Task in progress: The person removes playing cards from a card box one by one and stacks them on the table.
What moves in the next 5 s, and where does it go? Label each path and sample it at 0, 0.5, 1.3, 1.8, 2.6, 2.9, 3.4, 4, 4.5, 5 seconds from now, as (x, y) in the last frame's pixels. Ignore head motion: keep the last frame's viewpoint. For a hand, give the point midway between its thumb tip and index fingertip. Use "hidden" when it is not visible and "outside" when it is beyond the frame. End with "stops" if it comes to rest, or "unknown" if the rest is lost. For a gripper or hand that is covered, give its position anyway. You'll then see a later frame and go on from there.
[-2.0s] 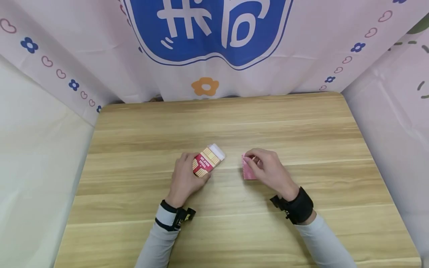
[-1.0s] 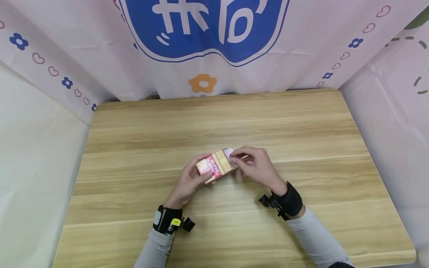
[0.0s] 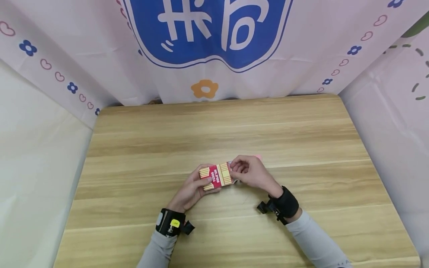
red and yellow card box: (216, 176) (215, 175) (214, 171) stops
pink-backed playing card: hidden (232, 168) (240, 160) (250, 154) (259, 161) (257, 161) (257, 162) (257, 163) (255, 172) (255, 172)
right hand: (225, 172) (228, 169) (241, 158) (250, 150) (254, 153) (253, 155) (252, 155) (251, 155) (248, 153) (233, 160)

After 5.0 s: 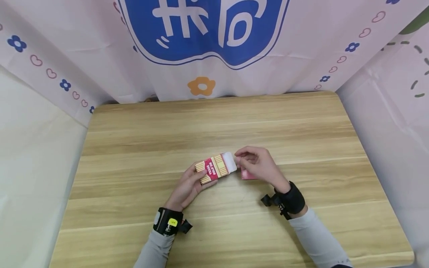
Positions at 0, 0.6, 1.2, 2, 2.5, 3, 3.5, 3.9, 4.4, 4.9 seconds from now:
pink-backed playing card: hidden hidden (228, 167) (231, 165) (238, 160) (245, 159) (254, 161) (254, 165) stops
right hand: (231, 159) (224, 168) (225, 169) (233, 164) (243, 157) (248, 150) (252, 150) (250, 152) stops

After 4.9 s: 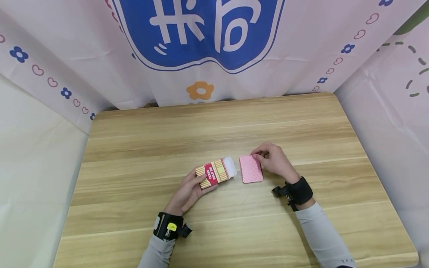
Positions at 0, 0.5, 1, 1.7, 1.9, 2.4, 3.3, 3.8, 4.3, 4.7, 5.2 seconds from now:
pink-backed playing card: hidden hidden hidden hidden hidden (230, 172) (232, 166) (242, 159) (253, 164) (252, 168) (252, 169)
right hand: (247, 156) (246, 155) (231, 162) (222, 173) (222, 173) (225, 172) (239, 161) (248, 152) (252, 152) (250, 156) (248, 157)

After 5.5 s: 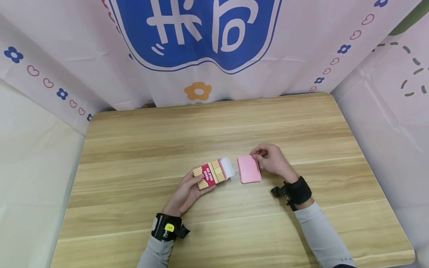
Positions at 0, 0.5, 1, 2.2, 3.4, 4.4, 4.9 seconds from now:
pink-backed playing card: hidden hidden hidden (227, 175) (248, 162) (254, 170) (253, 170)
right hand: (246, 156) (244, 153) (227, 165) (227, 170) (245, 152) (247, 157) (246, 158)

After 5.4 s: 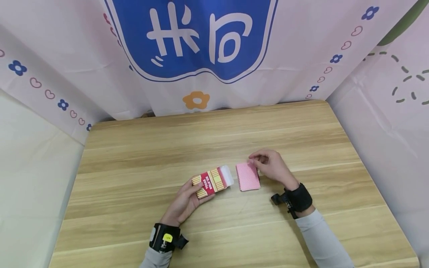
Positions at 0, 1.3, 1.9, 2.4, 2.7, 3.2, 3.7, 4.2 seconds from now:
pink-backed playing card: hidden hidden (223, 179) (228, 172) (235, 166) (242, 167) (248, 174) (246, 175)
right hand: (244, 161) (219, 181) (222, 178) (234, 166) (242, 160) (248, 159) (248, 162) (245, 163)

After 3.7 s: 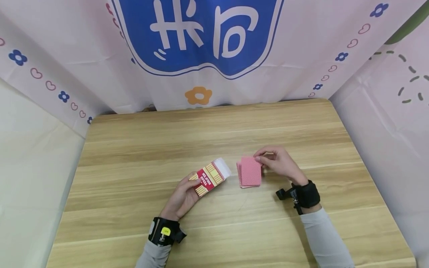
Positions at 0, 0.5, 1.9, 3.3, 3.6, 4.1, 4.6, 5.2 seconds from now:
pink-backed playing card: (251, 171) (249, 173) (251, 182) stops
pink-backed playing card: hidden hidden hidden (226, 180) (228, 176) (232, 172) (236, 166) (249, 163)
right hand: (249, 159) (246, 160) (238, 159) (221, 179) (225, 176) (233, 168) (241, 161) (251, 154)

